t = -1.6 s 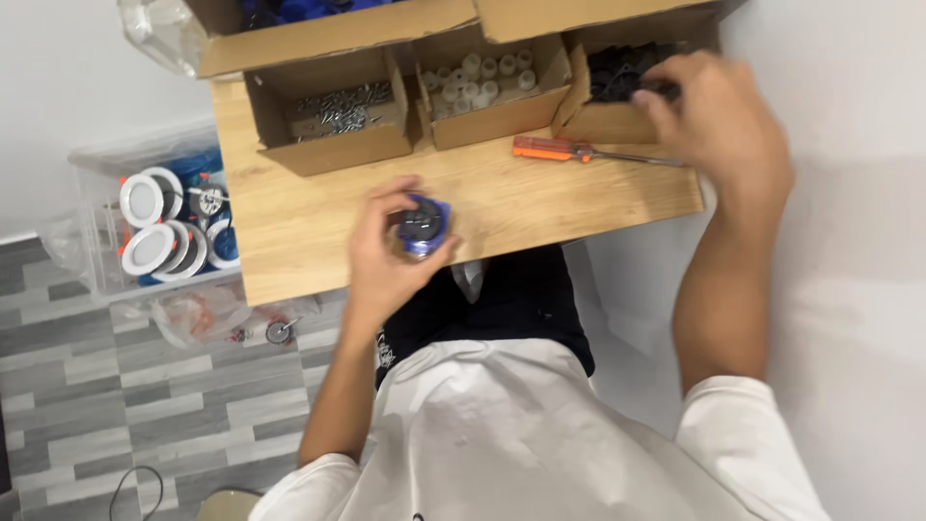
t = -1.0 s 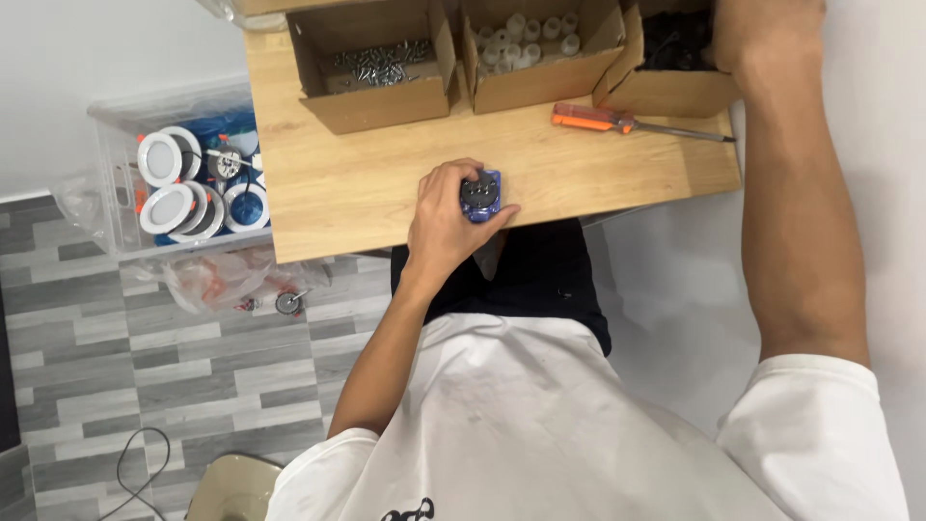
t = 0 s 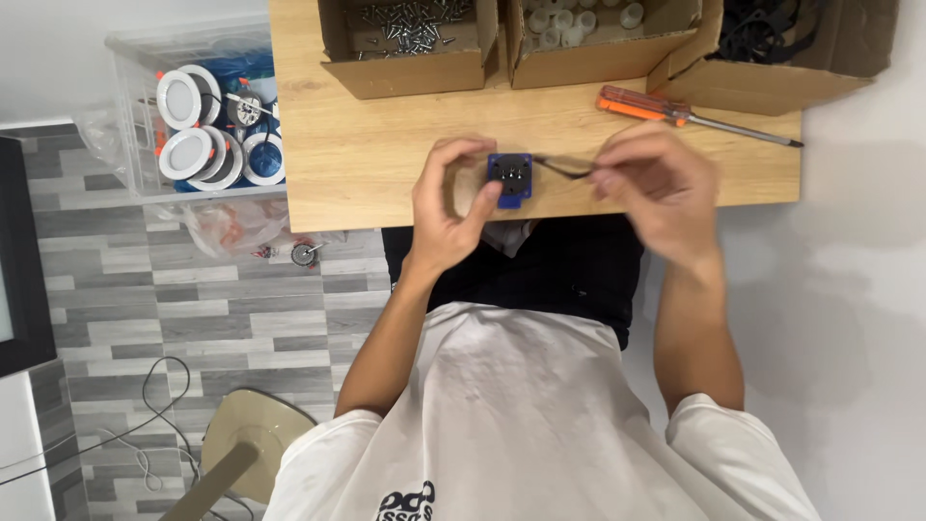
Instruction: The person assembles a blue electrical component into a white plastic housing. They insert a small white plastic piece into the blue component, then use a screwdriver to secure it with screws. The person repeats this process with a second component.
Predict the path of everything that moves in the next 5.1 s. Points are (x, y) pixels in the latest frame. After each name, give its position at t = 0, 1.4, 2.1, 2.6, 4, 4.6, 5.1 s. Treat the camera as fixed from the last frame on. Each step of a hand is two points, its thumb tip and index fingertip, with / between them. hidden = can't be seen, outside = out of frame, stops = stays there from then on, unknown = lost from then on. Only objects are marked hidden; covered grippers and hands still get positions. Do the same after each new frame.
blue and black electrical socket: (509, 178) (512, 159) (512, 163) (511, 164) (512, 166) stops
black rubber gasket: (567, 168) (515, 159) (513, 161) (510, 161) (512, 167) stops
left hand: (502, 182)/(482, 141) (494, 168)/(502, 164) (498, 174)/(500, 169) (504, 183)/(496, 163) (507, 187)/(502, 163) (507, 184)/(503, 174) (499, 183)/(501, 185)
right hand: (597, 171)/(602, 156) (537, 165)/(531, 167) (533, 164)/(528, 166) (532, 167)/(529, 168) (529, 171)/(529, 175) (532, 173)/(529, 175) (536, 180)/(528, 187)

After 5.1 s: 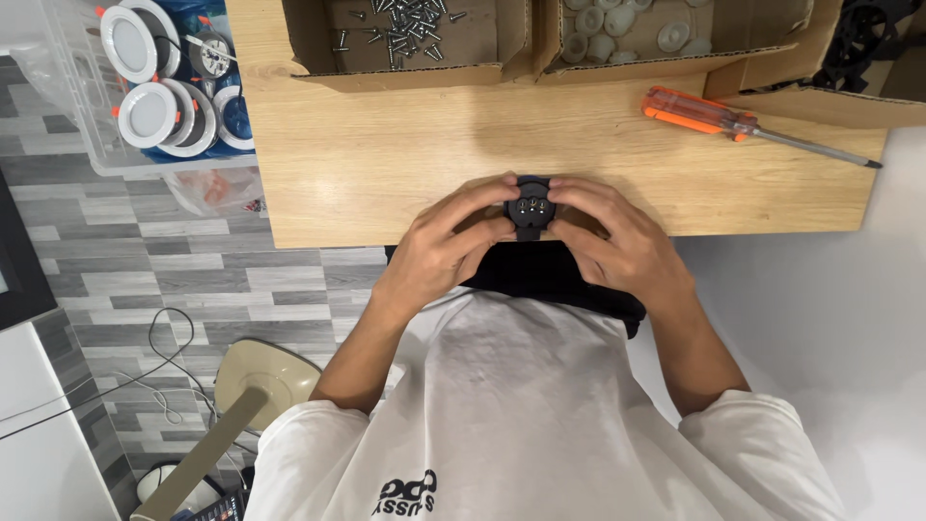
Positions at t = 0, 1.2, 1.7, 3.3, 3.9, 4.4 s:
blue and black electrical socket: (531, 207) (535, 211) (542, 221) (491, 175) (480, 165) (518, 205)
black rubber gasket: (531, 208) (536, 206) (543, 218) (486, 171) (475, 161) hidden
white plastic housing: hidden hidden hidden outside (575, 183) (561, 201)
left hand: (513, 223)/(515, 226) (541, 238)/(528, 204) (532, 212)/(538, 203) (501, 214)/(480, 133) (475, 194)/(465, 120) (533, 250)/(500, 174)
right hand: (557, 218)/(546, 227) (557, 196)/(548, 185) (564, 205)/(555, 200) (785, 22)/outside (554, 210)/(562, 200) (528, 231)/(588, 144)

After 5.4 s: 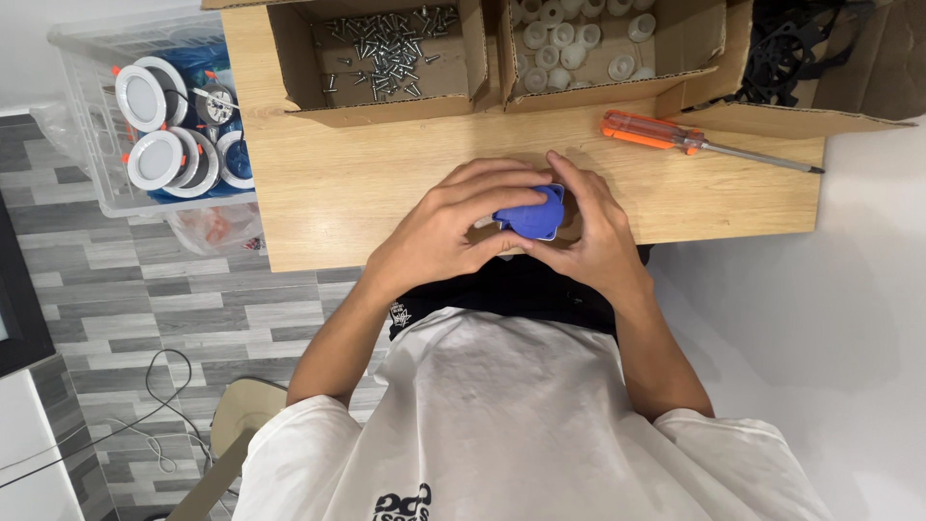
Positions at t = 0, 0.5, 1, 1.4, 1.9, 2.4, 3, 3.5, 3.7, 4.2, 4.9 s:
blue and black electrical socket: (532, 213) (532, 209) (532, 208) (532, 206) (509, 207) (504, 210) (503, 212) (502, 212) (495, 209) (483, 203) (483, 202)
white plastic housing: (530, 216) (529, 212) (531, 211) (531, 209) (503, 214) (497, 218) (494, 220) (495, 217) (490, 212) (484, 203) (485, 202)
small white plastic bushing: hidden hidden hidden hidden hidden hidden (583, 54) (582, 203) (562, 212) (533, 215) (533, 214)
left hand: (538, 243)/(546, 198) (539, 253)/(547, 201) (530, 241)/(544, 202) (535, 239)/(547, 198) (535, 255)/(525, 178) (494, 243)/(517, 193) (517, 256)/(514, 188) (516, 241)/(509, 183) (519, 241)/(497, 174) (517, 234)/(475, 169) (520, 232)/(473, 171)
right hand: (518, 231)/(555, 153) (517, 234)/(553, 158) (519, 233)/(545, 192) (518, 235)/(545, 191) (579, 62)/(602, 83) (614, 45)/(590, 69) (596, 69)/(588, 47) (573, 213)/(570, 189) (559, 232)/(567, 203) (537, 224)/(539, 206) (534, 216)/(535, 203)

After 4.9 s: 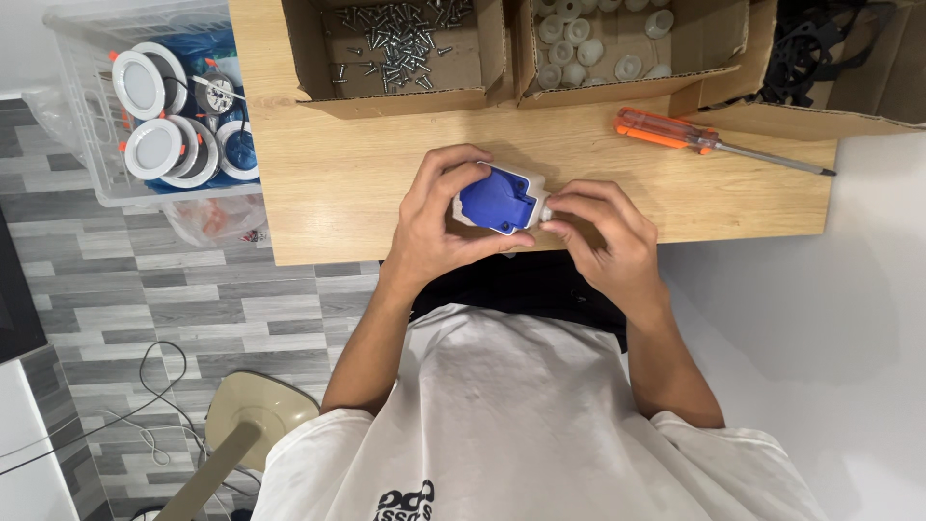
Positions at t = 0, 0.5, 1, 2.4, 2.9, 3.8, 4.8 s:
small white plastic bushing: (546, 213) (544, 209) (549, 206) (544, 192) hidden hidden hidden
orange-handled screwdriver: (715, 143) (715, 143) (715, 143) (715, 143) (719, 142) (720, 135) (540, 25)
right hand: (546, 214)/(548, 202) (543, 213)/(545, 200) (548, 209)/(557, 209) (545, 205)/(548, 189) (619, 147)/(644, 128) (881, 223)/(817, 148) (591, 80)/(645, 40)

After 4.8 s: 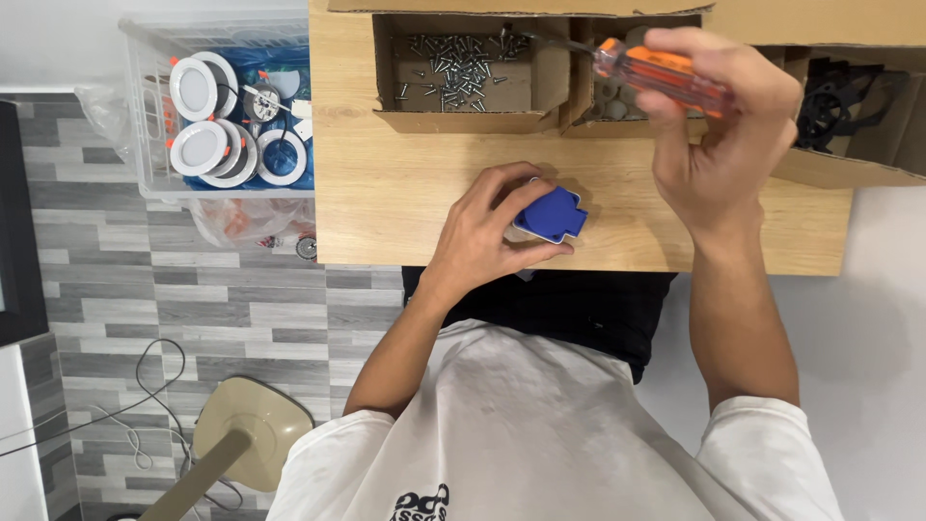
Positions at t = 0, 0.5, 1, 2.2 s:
orange-handled screwdriver: (599, 55) (715, 213) (677, 273) (666, 266)
small metal screw: (505, 35) (522, 146) (505, 237) (499, 245)
left hand: (574, 250)/(551, 185) (511, 226)/(486, 176) (496, 228)/(505, 218) (493, 251)/(491, 243)
right hand: (654, 99)/(708, 67) (838, 265)/(888, 246) (790, 314)/(834, 290) (764, 297)/(798, 272)

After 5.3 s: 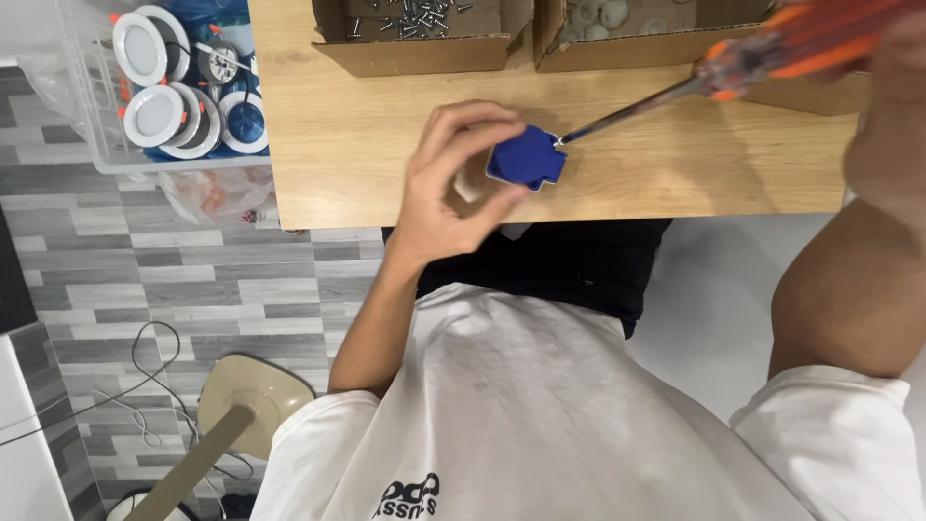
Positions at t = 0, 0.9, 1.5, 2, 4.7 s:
orange-handled screwdriver: (706, 80) (644, 88) (629, 97) (643, 110) (621, 175)
small metal screw: (557, 142) (571, 140) (575, 142) (580, 148) (580, 250)
left hand: (528, 188)/(516, 128) (555, 191)/(527, 122) (557, 194)/(525, 126) (557, 195)/(524, 128) (550, 209)/(520, 138)
right hand: (893, 88)/(825, 48) (722, 42)/outside (609, 84)/(743, 11) (709, 112)/(674, 5) (680, 142)/(655, 96)

